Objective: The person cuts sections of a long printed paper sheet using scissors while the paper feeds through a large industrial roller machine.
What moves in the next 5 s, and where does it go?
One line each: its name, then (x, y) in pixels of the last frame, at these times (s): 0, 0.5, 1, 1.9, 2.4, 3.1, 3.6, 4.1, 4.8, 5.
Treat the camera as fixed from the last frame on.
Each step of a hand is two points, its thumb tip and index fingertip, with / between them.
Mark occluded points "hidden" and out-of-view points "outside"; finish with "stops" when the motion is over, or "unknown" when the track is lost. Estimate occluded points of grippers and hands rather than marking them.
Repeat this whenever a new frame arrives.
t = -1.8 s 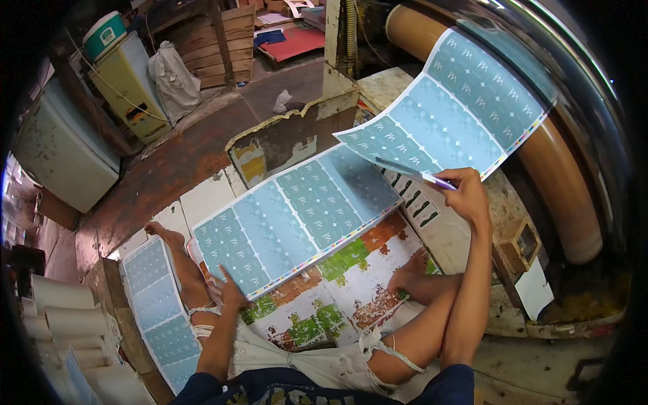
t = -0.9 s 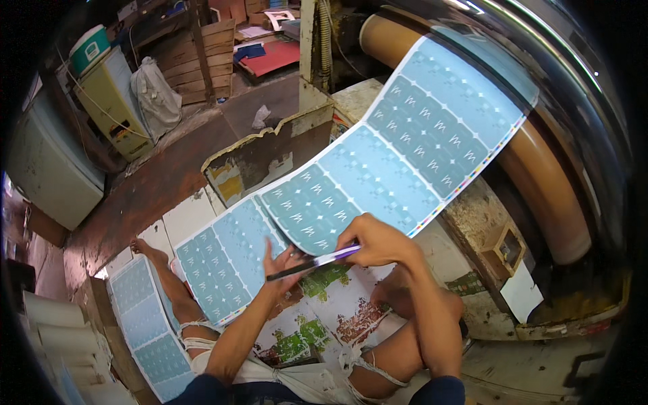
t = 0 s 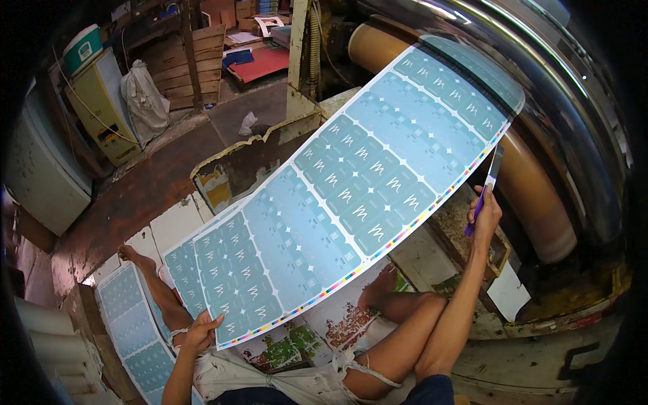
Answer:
purple-handled knife: (487, 188) (477, 177) (479, 176) (417, 184) (390, 193) (366, 195) (348, 215) (330, 220) (459, 207) (465, 208)
blue printed sheet: (326, 208) (310, 229) (300, 260) (238, 255) (255, 242) (255, 240) (259, 242) (259, 242) hidden hidden
blue printed sheet: hidden (447, 96) (450, 109) (423, 132) (398, 147) (389, 153) (392, 166) (332, 193) (290, 233) (272, 245)
left hand: (222, 317)/(224, 306) (207, 330)/(209, 319) (207, 346)/(208, 335) (174, 318)/(174, 313) (178, 307)/(177, 300) (260, 295)/(251, 278) (297, 256)/(311, 262) (249, 279)/(247, 268) (195, 319)/(194, 308) (182, 326)/(181, 315)
right hand: (492, 186)/(476, 189) (477, 179)/(467, 186) (494, 177)/(491, 156) (433, 202)/(425, 189) (401, 206)/(397, 199) (380, 209)/(378, 203) (363, 221)/(372, 223) (343, 229)/(344, 226) (461, 205)/(456, 205) (468, 207)/(461, 207)

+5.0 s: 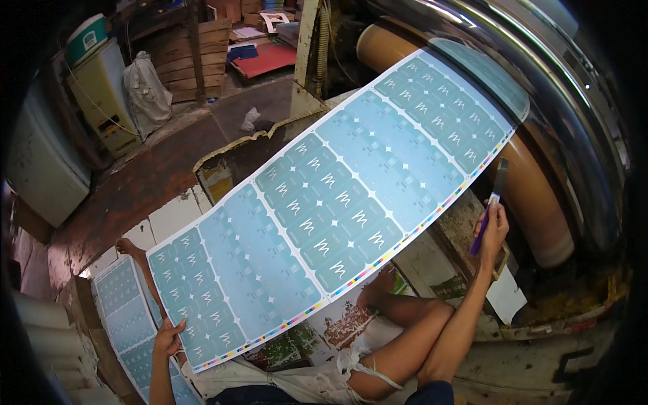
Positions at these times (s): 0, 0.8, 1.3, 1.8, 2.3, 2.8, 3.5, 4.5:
purple-handled knife: (491, 205) (471, 197) (469, 183) (448, 186) (441, 194) (401, 203) (354, 225) (506, 182)
blue printed sheet: (287, 239) (285, 267) (246, 276) (261, 246) (280, 234) (275, 234) (194, 271) hidden
blue printed sheet: (446, 109) (456, 128) (452, 125) (445, 128) (445, 136) (432, 145) (360, 183) (308, 231)
left hand: (185, 323)/(185, 310) (191, 346)/(190, 334) (158, 338)/(157, 332) (172, 300)/(171, 293) (205, 285)/(181, 275) (234, 323)/(189, 290) (258, 294)/(255, 281) (204, 329)/(197, 315)
right hand: (494, 203)/(487, 203) (487, 202)/(478, 178) (477, 196)/(470, 180) (459, 204)/(450, 190) (448, 205)/(440, 195) (402, 211)/(406, 210) (363, 230)/(351, 223) (494, 182)/(502, 174)

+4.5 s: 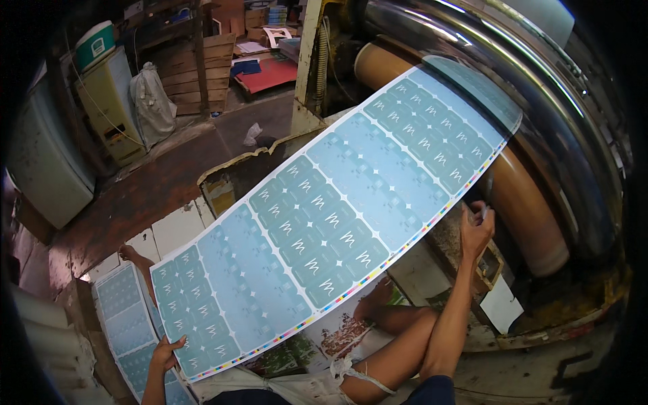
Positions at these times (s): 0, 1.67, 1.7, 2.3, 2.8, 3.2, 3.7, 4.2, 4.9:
purple-handled knife: (480, 211) (369, 249) (365, 249) (250, 290) (219, 262) (264, 201) (463, 358) (504, 298) (463, 221)
blue printed sheet: (281, 253) (252, 260) (253, 260) (207, 274) (162, 296) (162, 296) hidden hidden hidden
blue printed sheet: (440, 127) (389, 202) (388, 200) (348, 200) (320, 200) (311, 220) (303, 226) (288, 229) (268, 257)
blue printed sheet: hidden hidden hidden hidden hidden hidden (457, 116) (444, 104) (450, 114)
left hand: (184, 341)/(179, 328) (192, 324)/(160, 297) (201, 327)/(168, 296) (218, 314)/(204, 287) (217, 295)/(219, 285) (193, 312)/(194, 301) (188, 321)/(188, 310) (176, 324)/(175, 315) (171, 338)/(169, 328)
right hand: (467, 210)/(476, 202) (367, 266)/(372, 260) (369, 270)/(376, 264) (264, 295)/(268, 285) (220, 274)/(239, 279) (270, 213)/(280, 220) (431, 364)/(460, 356) (506, 291)/(505, 291) (463, 214)/(457, 217)

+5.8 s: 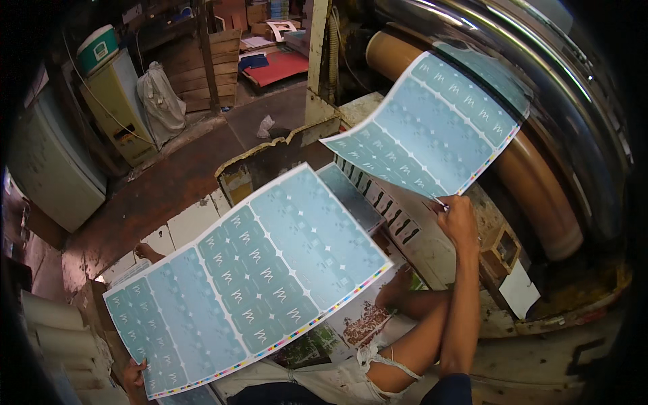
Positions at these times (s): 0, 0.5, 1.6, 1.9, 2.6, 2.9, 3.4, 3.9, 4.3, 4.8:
purple-handled knife: (429, 195) (310, 279) (289, 285) (470, 250) (439, 227) (437, 218) (423, 220) (370, 253) (328, 280) (286, 273)
blue printed sheet: (228, 289) (215, 281) (142, 315) (142, 315) hidden hidden hidden hidden hidden hidden
blue printed sheet: (435, 132) (345, 220) (301, 231) (296, 242) (264, 269) (263, 287) (212, 291) (220, 288) (217, 291) (118, 326)
blue printed sheet: hidden hidden hidden hidden (409, 159) (411, 158) (402, 170) (361, 203) (344, 219) (318, 201)
left hand: (146, 363)/(143, 350) (147, 324)/(146, 318) (200, 332)/(201, 320) (185, 340)/(185, 327) (169, 352)/(168, 342) (168, 362)/(165, 353) (136, 351)/(131, 342) (149, 332)/(147, 326) (160, 319)/(142, 299) unknown
right hand: (445, 212)/(439, 201) (320, 299)/(317, 287) (291, 298)/(292, 286) (478, 237)/(475, 231) (439, 236)/(453, 214) (449, 240)/(440, 211) (425, 239)/(419, 224) (382, 276)/(381, 266) (329, 299)/(334, 294) (287, 292)/(298, 290)

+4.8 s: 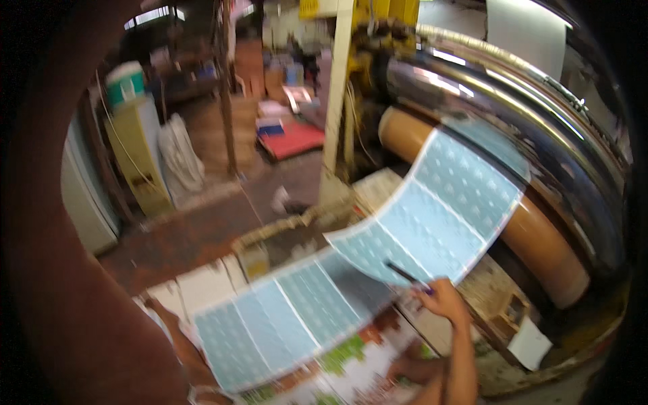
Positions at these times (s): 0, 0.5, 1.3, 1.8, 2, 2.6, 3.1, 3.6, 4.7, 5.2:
purple-handled knife: (411, 278) (417, 288) (380, 333) (524, 258) (506, 256) (511, 251) (492, 237) (470, 247) (427, 304) (415, 351)
blue printed sheet: (437, 213) (451, 237) (431, 247) (391, 273) (367, 290) (342, 313) (303, 322) (336, 300) (311, 318) (341, 328)
blue printed sheet: hidden hidden hidden hidden (477, 179) (481, 192) (484, 188) (476, 197) (474, 221) (476, 222)
left hand: (218, 219)/(158, 111) (171, 220)/(88, 101) (317, 361)/(316, 357) (267, 371)/(266, 364) (248, 379)/(248, 372) (223, 386)/(224, 378) (191, 390)/(182, 390) (239, 358)/(237, 353) (279, 378)/(240, 344) (336, 364)/(322, 333)
right hand: (415, 294)/(420, 293) (421, 303)/(427, 304) (390, 341)/(384, 339) (529, 252)/(526, 250) (510, 251)/(506, 250) (506, 249)/(518, 233) (502, 252)/(497, 234) (482, 260)/(473, 250) (441, 315)/(429, 295) (439, 360)/(423, 327)

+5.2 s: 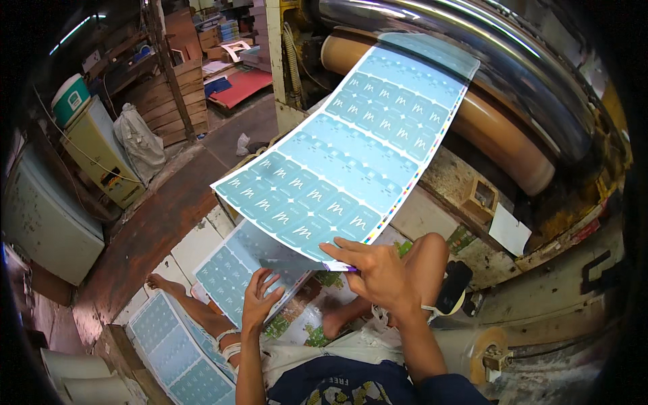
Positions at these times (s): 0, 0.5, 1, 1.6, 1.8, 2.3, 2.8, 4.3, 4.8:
purple-handled knife: (326, 266) (296, 308) (374, 204) (450, 157) (461, 158) (446, 161) (435, 161) (358, 270) (286, 317)
blue printed sheet: (359, 147) (365, 147) (338, 171) (316, 211) (320, 215) (295, 243) (290, 257) (252, 254) (201, 283)
blue printed sheet: hidden hidden hidden (415, 89) (426, 91) (415, 97) (418, 90) (329, 156) (333, 165)
left hand: (284, 290)/(268, 266) (271, 252)/(275, 242) (257, 307)/(245, 295) (237, 338)/(222, 329) (232, 335)/(219, 328) (220, 356)/(208, 346) (217, 367)/(207, 357) (229, 335)/(196, 315) (241, 289)/(259, 280)
right hand: (353, 272)/(325, 245) (330, 306)/(306, 279) (384, 220)/(380, 219) (450, 150)/(447, 155) (461, 153)/(458, 156) (447, 158)/(443, 163) (447, 160)/(437, 143) (362, 276)/(347, 256) (310, 319)/(293, 301)

